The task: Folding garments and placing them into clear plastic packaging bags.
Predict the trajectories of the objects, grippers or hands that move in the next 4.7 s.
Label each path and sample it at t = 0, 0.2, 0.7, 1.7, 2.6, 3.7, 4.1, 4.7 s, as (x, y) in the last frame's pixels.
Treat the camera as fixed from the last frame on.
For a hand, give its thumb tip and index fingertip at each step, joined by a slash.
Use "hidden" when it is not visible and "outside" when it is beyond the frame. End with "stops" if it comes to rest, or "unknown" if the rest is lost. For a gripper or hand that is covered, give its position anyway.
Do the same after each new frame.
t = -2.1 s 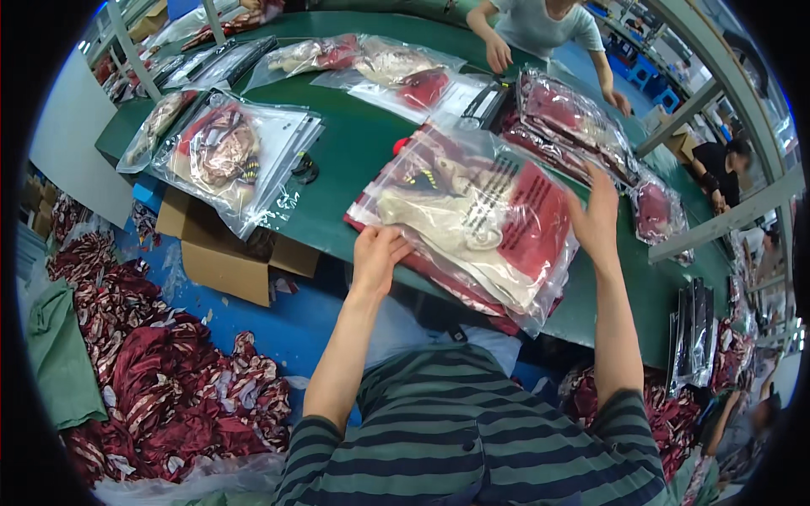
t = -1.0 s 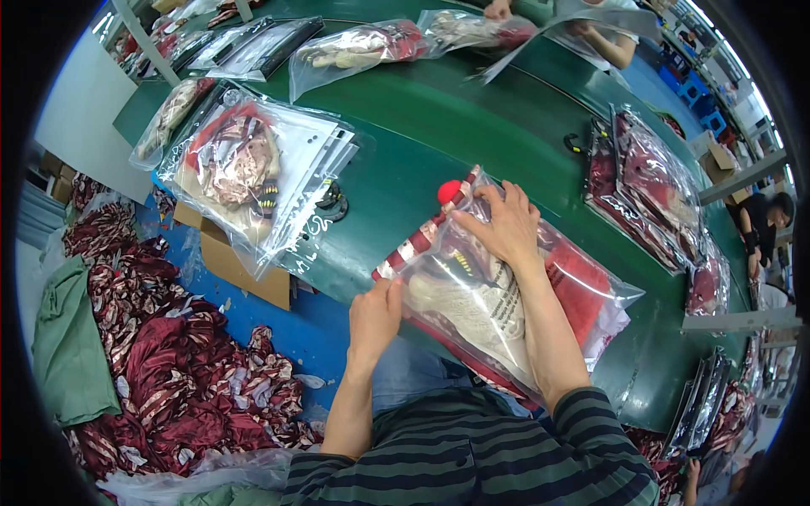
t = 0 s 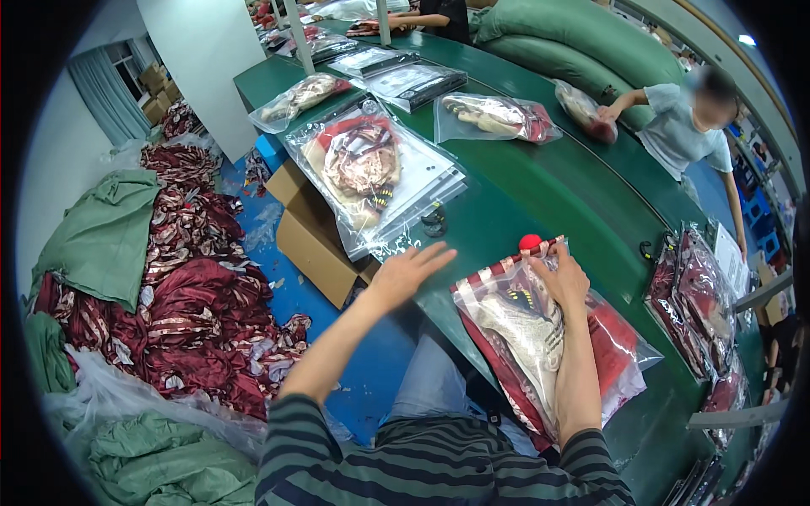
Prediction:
folded red striped garment with bagged mask: (551, 339) (555, 339) (569, 337) (556, 321) (557, 327) (550, 323) (550, 319) (626, 364)
clear packaging bag with black header: (377, 171) (377, 171) (377, 171) (411, 182) (380, 182) (228, 67) (246, 68) (472, 258)
left hand: (428, 269)/(453, 253) (469, 270)/(503, 274) (500, 290)/(507, 286) (304, 148)/(309, 139) (290, 136)/(286, 137) (163, 34)/(152, 41) (117, 52)/(127, 41) (436, 221)/(428, 192)
right hand: (533, 261)/(554, 258) (535, 262)/(554, 259) (527, 286)/(546, 273) (545, 303)/(549, 294) (536, 291)/(542, 282) (526, 287)/(535, 279) (525, 274)/(529, 266) (647, 316)/(651, 315)

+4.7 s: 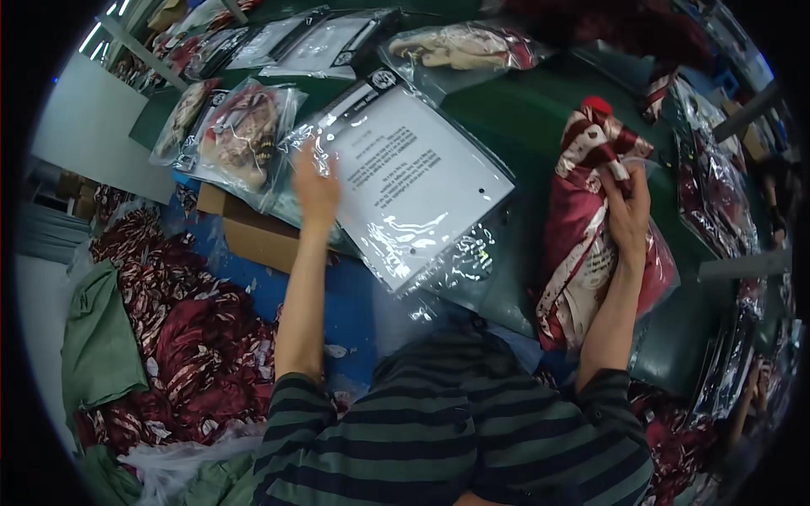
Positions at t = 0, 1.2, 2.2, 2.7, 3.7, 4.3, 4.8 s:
folded red striped garment with bagged mask: (601, 234) (537, 270) (409, 188) (405, 186) (461, 188) (464, 180) (464, 164)
clear packaging bag with black header: (402, 177) (392, 182) (358, 183) (380, 180) (439, 179) (445, 171) (442, 163)
left hand: (339, 160)/(320, 137) (448, 189)/(454, 181) (488, 176)/(493, 177) (465, 175)/(468, 170) (434, 256)/(440, 265) (438, 243)/(442, 256) (447, 240)/(454, 248)
right hand: (606, 174)/(611, 172) (446, 205)/(442, 193) (329, 170)/(334, 150) (348, 118)/(350, 108) (416, 83)/(429, 83) (418, 119)/(436, 99) (373, 171)/(374, 147)

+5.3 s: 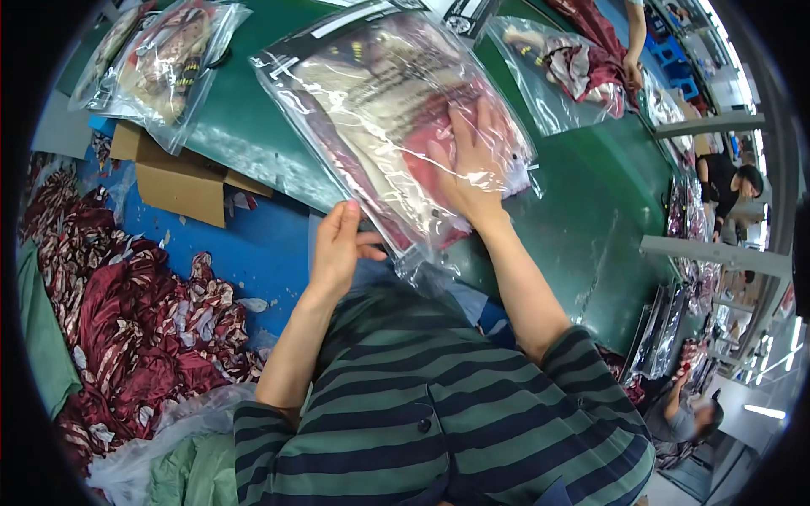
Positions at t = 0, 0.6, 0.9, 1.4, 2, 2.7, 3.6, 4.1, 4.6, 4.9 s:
folded red striped garment with bagged mask: (402, 126) (417, 138) (391, 207) (361, 146) (375, 141) (373, 136) (367, 137) (357, 137) stops
clear packaging bag with black header: (395, 120) (408, 133) (387, 193) (357, 142) (373, 136) (371, 131) (365, 132) (356, 134) stops
left hand: (363, 208)/(369, 207) (375, 232)/(383, 201) (321, 272)/(334, 251) (323, 258)/(322, 242) (448, 188)/(468, 161) (392, 251)/(405, 220) (430, 183)/(454, 135) (415, 185)/(425, 149) (375, 219)/(399, 192) (363, 234)/(391, 206)
right hand: (449, 149)/(462, 115) (520, 142)/(517, 135) (508, 192)/(500, 176) (493, 175)/(496, 162) (471, 224)/(466, 199) (461, 203)/(462, 197) (469, 212)/(471, 208) (456, 184)/(454, 179) (444, 167)/(444, 162) (442, 173)/(447, 172)

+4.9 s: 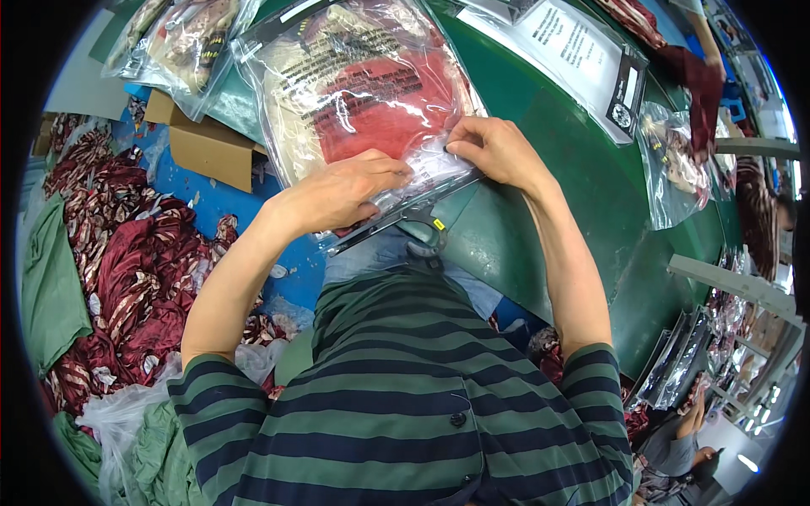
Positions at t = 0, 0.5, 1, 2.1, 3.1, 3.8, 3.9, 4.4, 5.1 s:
folded red striped garment with bagged mask: (364, 104) (352, 107) (340, 103) (341, 99) (375, 97) (477, 163) (483, 172) outside outside
clear packaging bag with black header: (363, 101) (348, 104) (337, 102) (334, 100) (361, 97) (461, 156) (464, 162) outside outside
left hand: (370, 206)/(401, 180) (358, 228)/(380, 205) (310, 199)/(316, 189) (374, 209)/(379, 187) (436, 308)/(450, 295) (322, 132)/(323, 114) (341, 140)/(345, 118) unknown
right hand: (458, 151)/(463, 151) (464, 155)/(472, 149) (382, 205)/(365, 182) (390, 180)/(386, 175) (501, 139)/(531, 109) (572, 216)/(573, 202) (574, 239)/(575, 223) outside outside

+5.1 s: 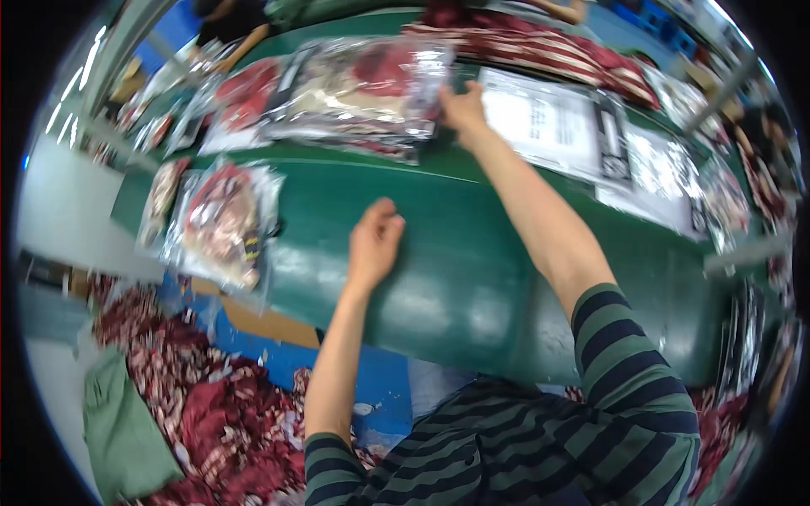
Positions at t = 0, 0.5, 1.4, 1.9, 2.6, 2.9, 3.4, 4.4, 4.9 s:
folded red striped garment with bagged mask: (364, 82) (522, 138) stops
clear packaging bag with black header: (357, 82) (504, 133) stops
maroon striped garment with white lining: hidden (697, 426) (690, 422) (699, 454) (623, 400) (578, 420) (262, 472) outside (412, 432)
left hand: (385, 226)/(381, 209) (480, 166)/(473, 158) (484, 311)/(492, 298) (555, 393)/(570, 375) (560, 294)/(548, 272) (451, 351)/(448, 310) (175, 444)/(156, 448) (101, 450)/(77, 413) (307, 371)/(297, 354)
right hand: (431, 98)/(453, 93) (682, 406)/(681, 397) (687, 450)/(695, 442) (696, 412)/(702, 399) (611, 409)/(660, 389) (616, 405)/(642, 385) (261, 467)/(241, 465) (283, 451)/(245, 413) (529, 258)/(498, 233)

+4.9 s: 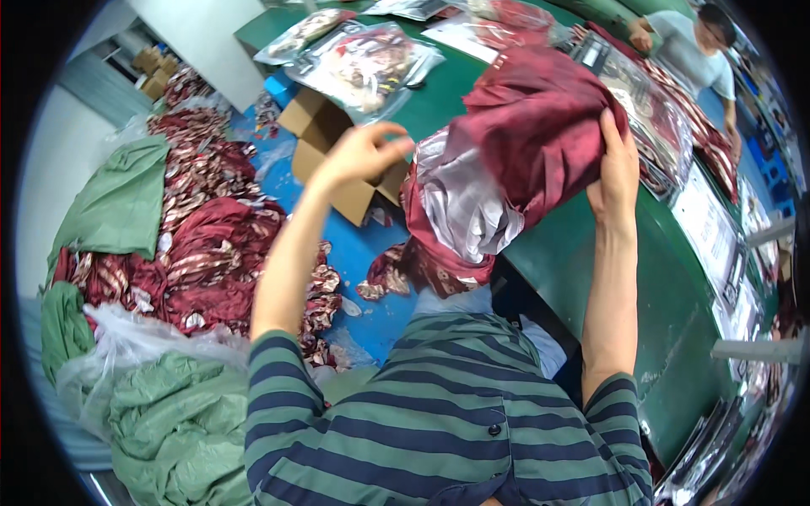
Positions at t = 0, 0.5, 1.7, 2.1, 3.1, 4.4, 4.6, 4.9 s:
maroon striped garment with white lining: (494, 171) (535, 236) (515, 225) (537, 220) (532, 218) (500, 224) (507, 209) (532, 203)
left hand: (402, 149)/(397, 143) (473, 230)/(471, 218) (457, 97)/(467, 103) (523, 228)/(526, 220) (532, 113)/(535, 117) (447, 135)/(447, 128) (458, 88)/(458, 87) outside/(576, 14)
right hand: (604, 113)/(591, 104) (622, 237)/(617, 227) (601, 209)/(598, 191) (610, 186)/(610, 173) (649, 252)/(651, 242) (595, 216)/(593, 206) (608, 214)/(605, 208) (681, 207)/(683, 194)

